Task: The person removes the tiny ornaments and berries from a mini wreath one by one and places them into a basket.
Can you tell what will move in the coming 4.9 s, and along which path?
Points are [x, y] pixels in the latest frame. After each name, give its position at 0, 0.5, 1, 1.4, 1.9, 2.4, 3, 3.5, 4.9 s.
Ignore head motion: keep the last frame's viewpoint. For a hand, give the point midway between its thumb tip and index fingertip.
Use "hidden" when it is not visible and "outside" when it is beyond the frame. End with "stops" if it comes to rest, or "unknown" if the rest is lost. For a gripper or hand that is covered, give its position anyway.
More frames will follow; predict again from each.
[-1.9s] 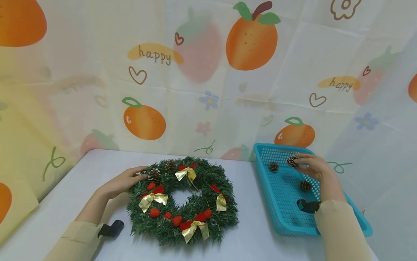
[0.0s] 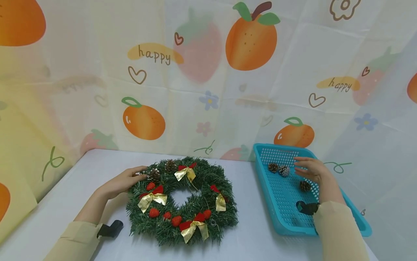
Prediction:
right hand: [290, 159] [289, 151] [278, 141] [264, 138] [246, 139] [227, 139] [202, 143] [188, 144] [164, 160]

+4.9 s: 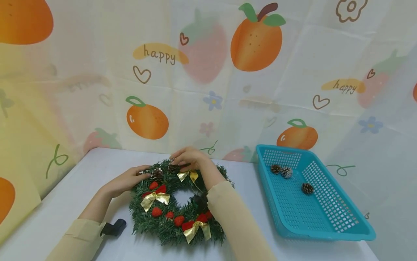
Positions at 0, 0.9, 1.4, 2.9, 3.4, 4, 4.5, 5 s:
small brown pine cone: [173, 167] [174, 165] [176, 160] [198, 147] [212, 143] [230, 145] [242, 145] [258, 145]
right hand: [167, 160] [168, 159] [170, 154] [194, 140] [210, 136] [227, 138] [240, 139] [256, 139]

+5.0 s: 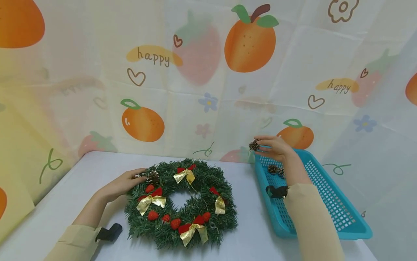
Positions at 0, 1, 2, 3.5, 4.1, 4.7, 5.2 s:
small brown pine cone: [254, 146] [277, 156] [275, 166] [268, 173] stops
right hand: [252, 140] [274, 149] [274, 158] [273, 149] [267, 141] [255, 139] [237, 141]

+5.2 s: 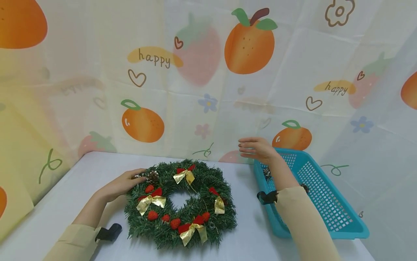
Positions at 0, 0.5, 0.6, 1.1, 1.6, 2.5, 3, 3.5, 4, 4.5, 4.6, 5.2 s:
small brown pine cone: [153, 177] [153, 177] [153, 177] [153, 177] [153, 177] [153, 177] [153, 177] [154, 178] [154, 178] [153, 174] [153, 173] [157, 168]
right hand: [236, 142] [218, 143] [214, 142] [193, 143] [175, 147] [152, 163] [149, 172] [150, 173] [150, 171] [152, 167] [153, 165] [157, 160]

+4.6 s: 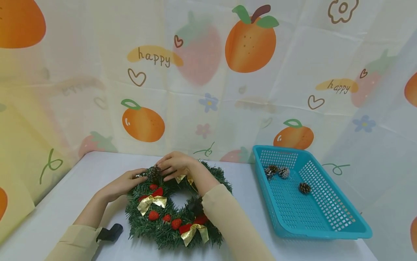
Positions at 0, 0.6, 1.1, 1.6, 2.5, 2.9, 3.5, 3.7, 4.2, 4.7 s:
small brown pine cone: [154, 173] [158, 168] [166, 162] [175, 157] [196, 149] [208, 148] [224, 149] [231, 149] [245, 150] [258, 147]
right hand: [153, 165] [158, 160] [166, 154] [175, 150] [197, 142] [209, 140] [225, 143] [231, 143] [247, 145] [259, 143]

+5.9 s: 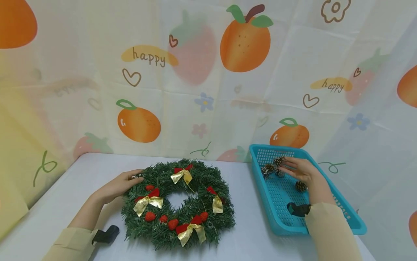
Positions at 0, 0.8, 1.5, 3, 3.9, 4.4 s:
small brown pine cone: [278, 162] [283, 181] [283, 181] [283, 181] [283, 181] hidden
right hand: [281, 156] [282, 162] [283, 158] [279, 142] [266, 142] [254, 155]

